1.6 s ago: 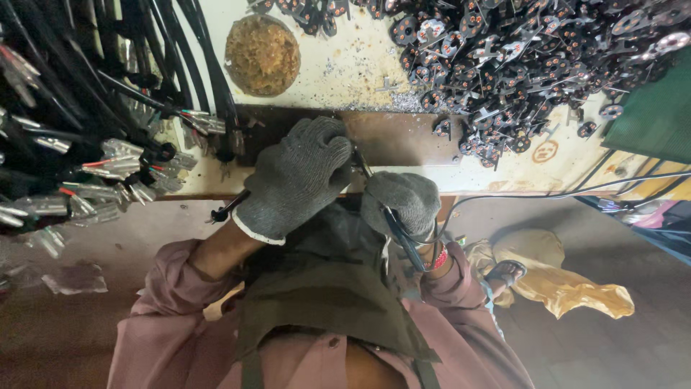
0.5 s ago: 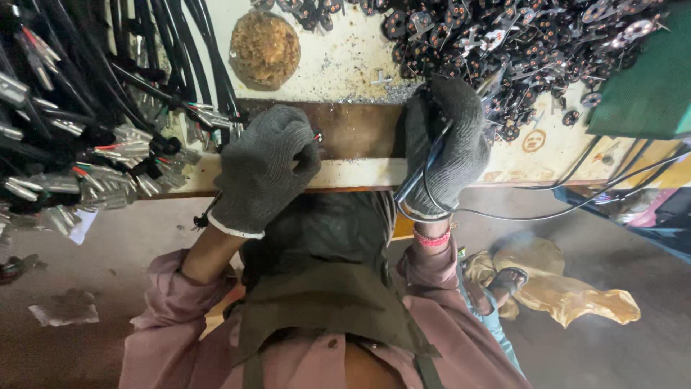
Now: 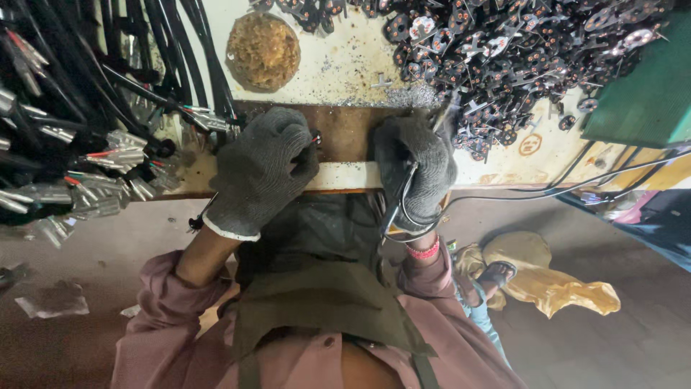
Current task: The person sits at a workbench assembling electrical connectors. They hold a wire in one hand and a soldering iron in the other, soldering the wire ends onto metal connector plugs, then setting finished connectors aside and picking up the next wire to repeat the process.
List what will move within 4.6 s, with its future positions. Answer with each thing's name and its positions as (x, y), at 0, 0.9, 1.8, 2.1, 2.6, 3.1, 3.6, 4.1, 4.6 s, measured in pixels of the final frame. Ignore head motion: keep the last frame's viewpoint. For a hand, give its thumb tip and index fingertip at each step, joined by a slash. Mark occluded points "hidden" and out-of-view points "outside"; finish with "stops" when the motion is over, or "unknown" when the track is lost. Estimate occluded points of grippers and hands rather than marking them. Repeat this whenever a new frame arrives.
soldering iron with dark blue handle: (408, 182) (352, 205) (365, 190) (395, 206) (401, 193) (405, 182) (412, 183) (464, 221) (393, 218)
black cable with red and green wires: (209, 206) (209, 210) (231, 202) (291, 164) hidden hidden hidden hidden hidden
black cable with red and green wires: hidden hidden hidden hidden hidden hidden hidden (315, 113) (325, 142)
small round black and metal connector: (316, 139) (315, 139) (332, 146) (337, 148) hidden hidden hidden hidden hidden
left hand: (308, 148)/(303, 143) (307, 146)/(302, 146) (332, 159)/(329, 150) (291, 171)/(281, 149) (451, 266)/(495, 226) (156, 52)/(138, 48) outside (265, 159)/(269, 134) (325, 209)/(327, 186)
right hand: (384, 132)/(400, 129) (358, 183)/(355, 166) (350, 181)/(346, 164) (378, 165)/(376, 163) (386, 167)/(386, 156) (393, 156)/(393, 143) (402, 148)/(407, 139) (474, 189)/(484, 164) (402, 170)/(402, 166)

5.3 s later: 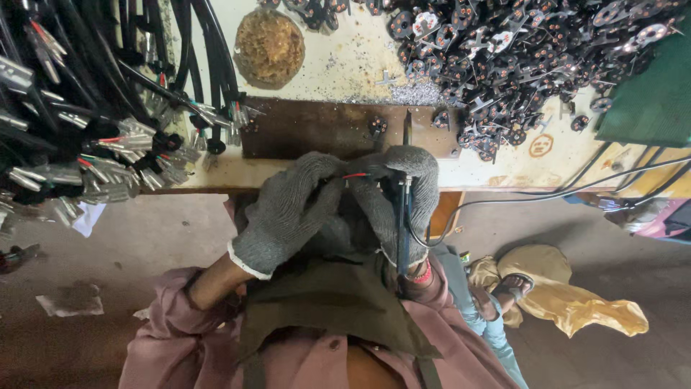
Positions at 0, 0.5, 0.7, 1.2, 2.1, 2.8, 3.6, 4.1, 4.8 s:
soldering iron with dark blue handle: (405, 205) (414, 212) (393, 213) (407, 207) (410, 206) (400, 183) (412, 218) (404, 217) (404, 220)
black cable with red and green wires: (343, 176) (348, 182) (344, 171) (351, 170) (350, 181) (237, 91) (233, 197) stops
small round black and metal connector: (377, 126) (377, 126) (377, 126) (377, 126) (377, 126) (375, 131) (352, 136) stops
left hand: (335, 187)/(335, 169) (338, 188)/(334, 175) (333, 182)/(334, 168) (334, 179)/(334, 169) (338, 190)/(340, 182) (257, 89)/(248, 89) (342, 151)/(337, 144) (343, 152)/(339, 140) (347, 162)/(345, 147)
right hand: (358, 190)/(387, 168) (353, 189)/(363, 169) (352, 193)/(389, 164) (358, 192)/(391, 164) (360, 186)/(393, 160) (366, 145)/(394, 141) (390, 186)/(387, 171) (377, 193)/(381, 180) (376, 193)/(379, 181)

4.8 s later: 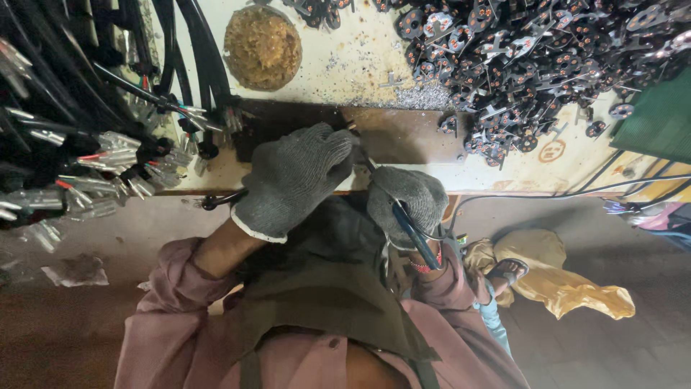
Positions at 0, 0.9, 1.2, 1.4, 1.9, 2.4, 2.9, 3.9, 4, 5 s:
soldering iron with dark blue handle: (404, 219) (389, 219) (395, 218) (393, 219) (397, 218) (459, 226) (412, 203) (386, 206) (376, 206) (401, 210)
black cable with red and green wires: (233, 197) (232, 197) (232, 197) (229, 197) (230, 198) (223, 196) (227, 196) (313, 148) (327, 150) (344, 163)
small round black and metal connector: (354, 135) (353, 135) (354, 136) (355, 134) (354, 139) (342, 141) (347, 146) (327, 140) (339, 143) (349, 149)
left hand: (348, 161)/(346, 146) (349, 159)/(344, 150) (347, 157)/(344, 149) (347, 153)/(345, 143) (346, 158)/(343, 147) (337, 156)/(336, 144) (344, 159)/(336, 159) (324, 151)/(318, 146) (330, 153)/(321, 149) (337, 179)/(337, 167)
right hand: (377, 190)/(379, 179) (364, 196)/(363, 185) (366, 187)/(377, 180) (360, 188)/(373, 178) (367, 189)/(371, 179) (444, 220)/(461, 192) (388, 184)/(405, 174) (350, 173)/(360, 156) (343, 170)/(355, 160) (356, 175)/(373, 171)

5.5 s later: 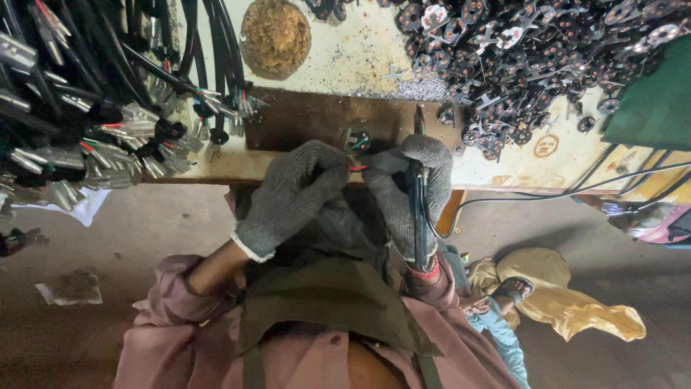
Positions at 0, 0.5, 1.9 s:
soldering iron with dark blue handle: (419, 200) (422, 200) (393, 189)
black cable with red and green wires: (352, 166) (360, 158) (350, 146)
left hand: (342, 176)/(341, 169) (348, 156)/(347, 152) (341, 147)/(338, 135)
right hand: (370, 171)/(403, 149) (412, 161)/(433, 151) (364, 144)/(371, 130)

